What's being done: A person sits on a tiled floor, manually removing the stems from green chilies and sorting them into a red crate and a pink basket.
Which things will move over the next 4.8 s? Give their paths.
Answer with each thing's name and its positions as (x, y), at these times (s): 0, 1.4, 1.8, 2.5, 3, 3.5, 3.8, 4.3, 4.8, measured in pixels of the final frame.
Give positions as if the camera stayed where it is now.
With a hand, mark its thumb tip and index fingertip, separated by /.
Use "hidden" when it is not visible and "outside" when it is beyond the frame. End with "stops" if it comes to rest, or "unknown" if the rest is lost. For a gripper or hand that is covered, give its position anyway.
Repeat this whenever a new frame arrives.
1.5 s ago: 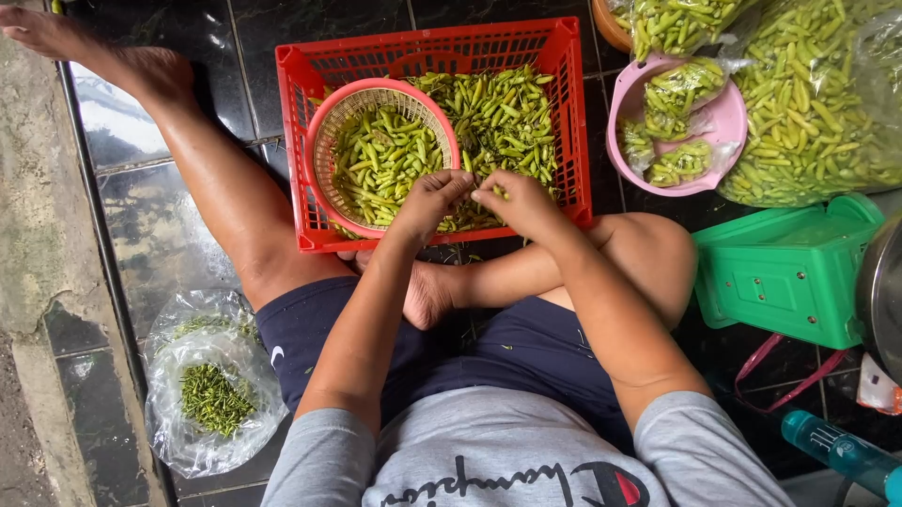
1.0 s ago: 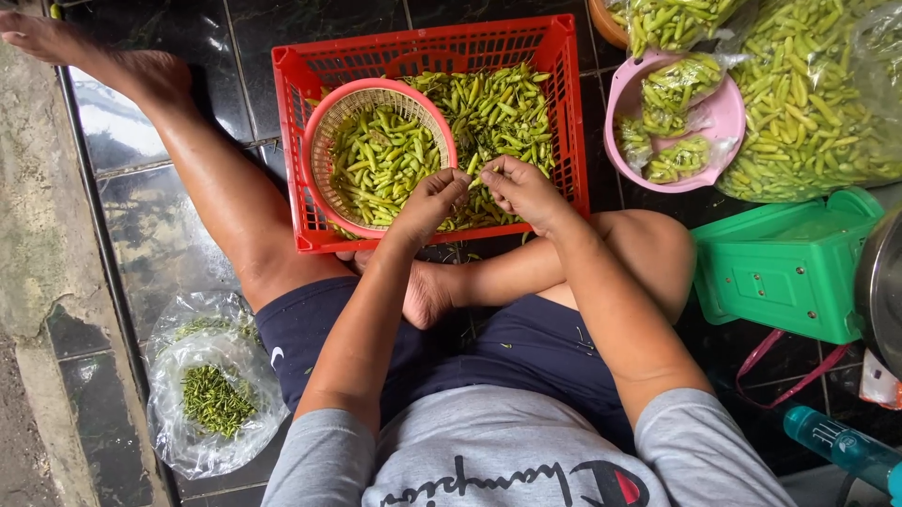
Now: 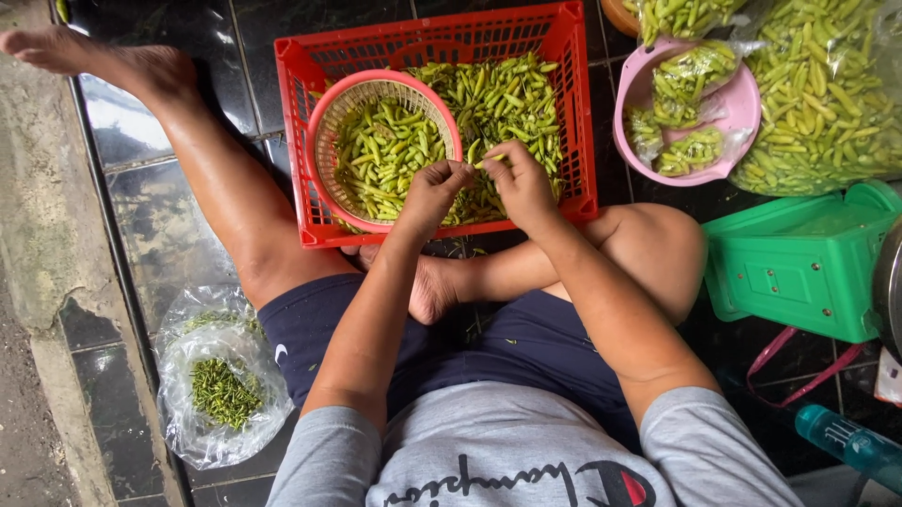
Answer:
handful of green chilies: (488, 162) (545, 144) (445, 110) hidden hidden hidden hidden hidden hidden
left hand: (469, 168)/(472, 176) (479, 180)/(485, 182) (496, 198)/(496, 196) (466, 170)/(470, 179) (459, 170)/(462, 177) (460, 166)/(463, 174) (456, 172)/(463, 174) (453, 168)/(462, 175) (476, 180)/(483, 183)
right hand: (488, 160)/(488, 155) (547, 116)/(541, 117) (478, 97)/(486, 76) (472, 219)/(465, 148) (487, 179)/(477, 135) (481, 195)/(486, 156) (519, 148)/(511, 126) (500, 154)/(497, 152) (511, 161)/(502, 146)

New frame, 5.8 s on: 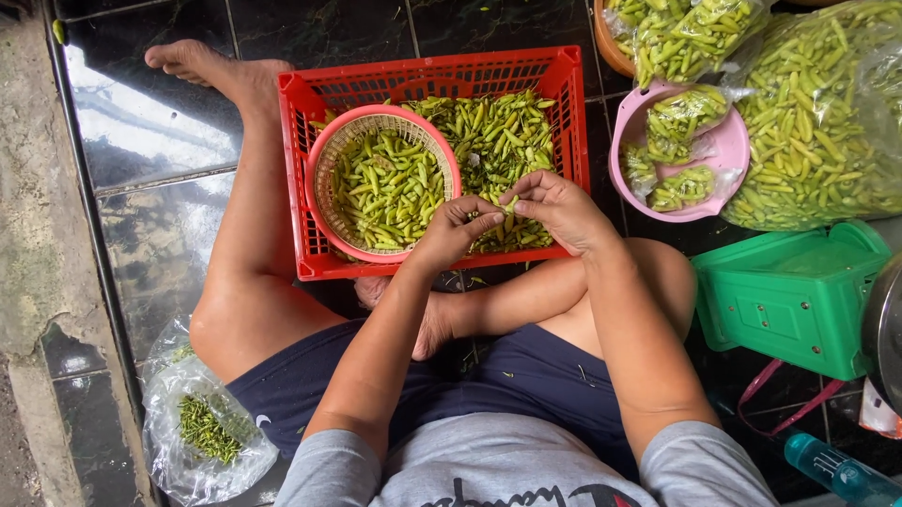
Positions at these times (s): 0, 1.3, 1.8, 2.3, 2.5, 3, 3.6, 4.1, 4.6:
handful of green chilies: (510, 206) (509, 199) (524, 183) (533, 182) (529, 195) (499, 206) (524, 200) (515, 209) (506, 217)
left hand: (502, 214)/(503, 214) (496, 211)/(500, 217) (477, 200)/(484, 206) (502, 232)/(497, 226) (497, 207)/(490, 213) (471, 196)/(470, 211) (441, 184)/(446, 196) (449, 197)/(456, 194) (478, 205)/(480, 207)
right hand: (513, 207)/(513, 188) (520, 187)/(508, 185) (535, 164)/(524, 164) (539, 156)/(528, 154) (520, 174)/(515, 173) (479, 216)/(482, 204) (507, 194)/(500, 181) (491, 205)/(490, 195) (495, 211)/(491, 207)

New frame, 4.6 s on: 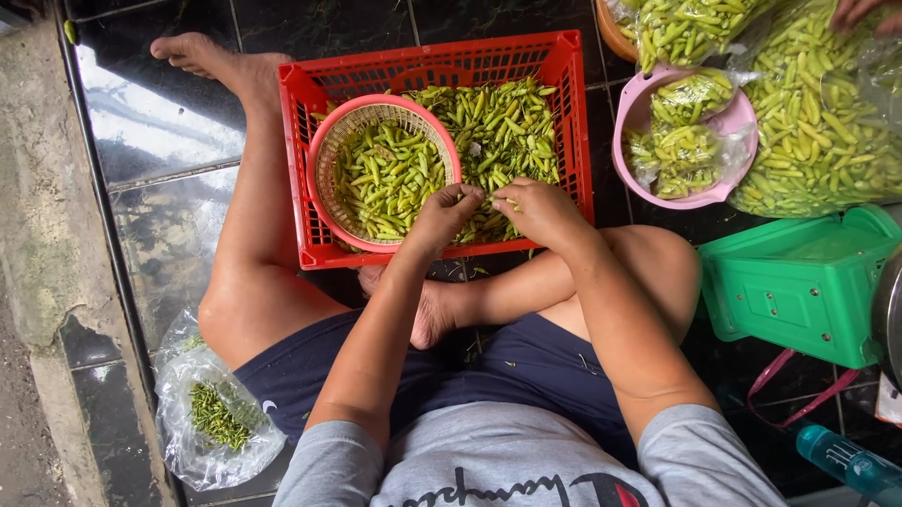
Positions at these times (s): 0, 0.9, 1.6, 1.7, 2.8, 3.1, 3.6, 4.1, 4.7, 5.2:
handful of green chilies: (510, 206) (509, 169) hidden hidden (522, 167) (528, 170) (537, 175) (523, 183) (509, 184) (508, 188)
left hand: (482, 194)/(484, 196) (454, 174)/(452, 184) (460, 184)/(457, 188) (470, 186)/(464, 187) (451, 186)/(456, 184) (456, 190)/(462, 187) (484, 194)/(489, 193) (473, 184)/(476, 196) (472, 186)/(473, 197) (483, 191)/(485, 197)
right hand: (499, 200)/(495, 197) (514, 166)/(508, 176) (492, 163)/(491, 154) (494, 168)/(496, 161) (512, 175)/(499, 156) (488, 191)/(482, 181) (509, 176)/(509, 174) (509, 150)/(514, 164) (497, 187)/(494, 186) (490, 166)/(490, 173)

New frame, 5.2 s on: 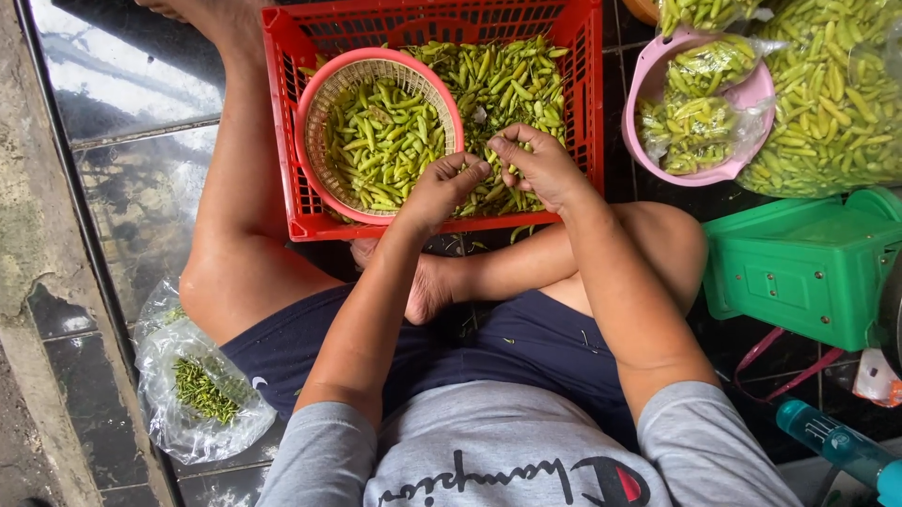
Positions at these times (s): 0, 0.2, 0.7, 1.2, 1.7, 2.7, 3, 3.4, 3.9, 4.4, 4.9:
handful of green chilies: (513, 163) (510, 156) (518, 148) (486, 155) (504, 161) (512, 174) (511, 160) (519, 162) (401, 125) hidden hidden
left hand: (486, 165)/(488, 172) (484, 166)/(484, 174) (470, 167)/(470, 170) (466, 162)/(466, 172) (479, 167)/(488, 167) (492, 181)/(491, 181) (486, 172)/(485, 176) (469, 167)/(469, 175) (481, 188)/(481, 204) (462, 168)/(472, 167) (478, 167)/(484, 168)
right hand: (495, 138)/(494, 146) (485, 149)/(490, 153) (509, 146)/(500, 136) (485, 161)/(493, 149) (492, 149)/(493, 143) (495, 150)/(496, 154) (493, 149)/(492, 149) (516, 124)/(518, 129) (418, 63)/(419, 54) (503, 183)/(493, 178) (513, 180)/(512, 174)

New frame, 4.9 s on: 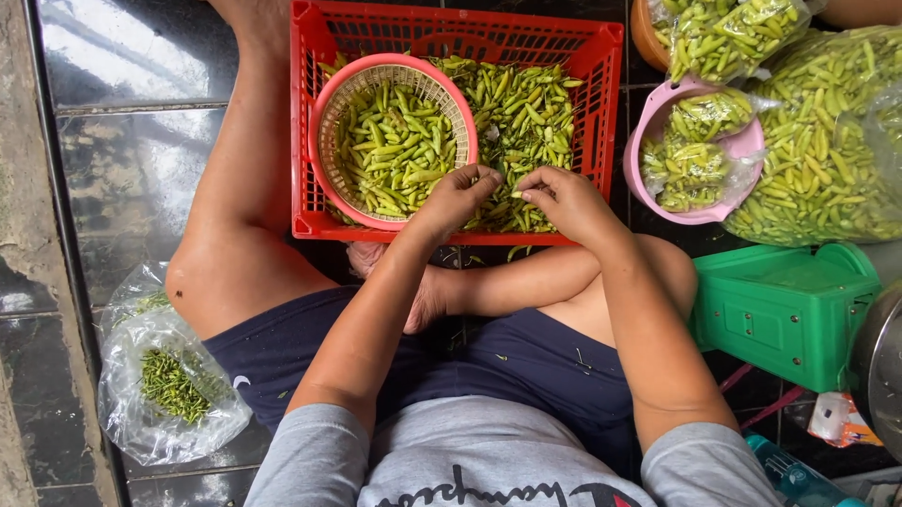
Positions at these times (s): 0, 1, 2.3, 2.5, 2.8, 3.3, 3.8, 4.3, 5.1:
handful of green chilies: (520, 193) (537, 182) (524, 187) (532, 193) (570, 161) (548, 176) (527, 190) (531, 189) hidden
bunch of chili stems: hidden hidden hidden hidden (492, 187) hidden hidden hidden (471, 192)
left hand: (494, 181)/(499, 182) (479, 166)/(481, 177) (511, 200)/(511, 210) (503, 196)/(503, 206) (498, 186)/(499, 199) (492, 182)/(494, 193) (505, 184)/(498, 196) (511, 182)/(509, 199) (477, 178)/(490, 177)
right hand: (526, 197)/(523, 192) (545, 170)/(540, 171) (525, 188)/(522, 180) (512, 188)/(518, 181) (583, 142)/(580, 143) (529, 189)/(526, 179) (525, 193)/(530, 187) (521, 190)/(518, 187) (490, 200)/(496, 198)

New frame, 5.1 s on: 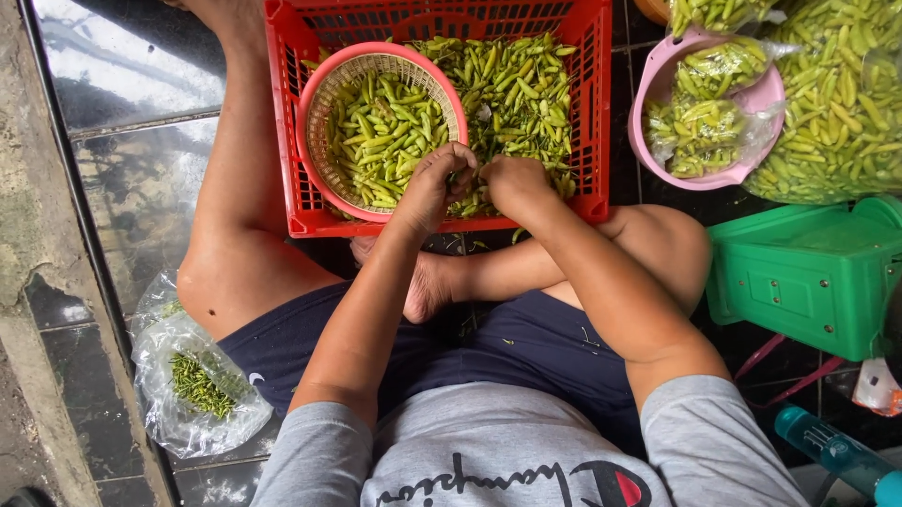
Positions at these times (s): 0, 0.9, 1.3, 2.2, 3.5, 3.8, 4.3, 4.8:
handful of green chilies: hidden (498, 180) (503, 177) (507, 174) (449, 160) hidden hidden hidden
bunch of chili stems: (457, 179) (469, 171) (471, 167) (474, 174) (372, 232) (146, 353) hidden hidden
left hand: (461, 164)/(475, 161) (493, 168)/(490, 177) (489, 164)/(492, 170) (481, 163)/(484, 173) (364, 217)/(372, 220) (118, 342)/(121, 340) (174, 368)/(169, 349) (288, 240)/(276, 192)
right hand: (485, 185)/(491, 182) (502, 190)/(505, 176) (497, 188)/(507, 175) (496, 181)/(496, 182) (430, 135)/(432, 138) (348, 145)/(372, 97) (500, 199)/(503, 128) (464, 203)/(472, 135)

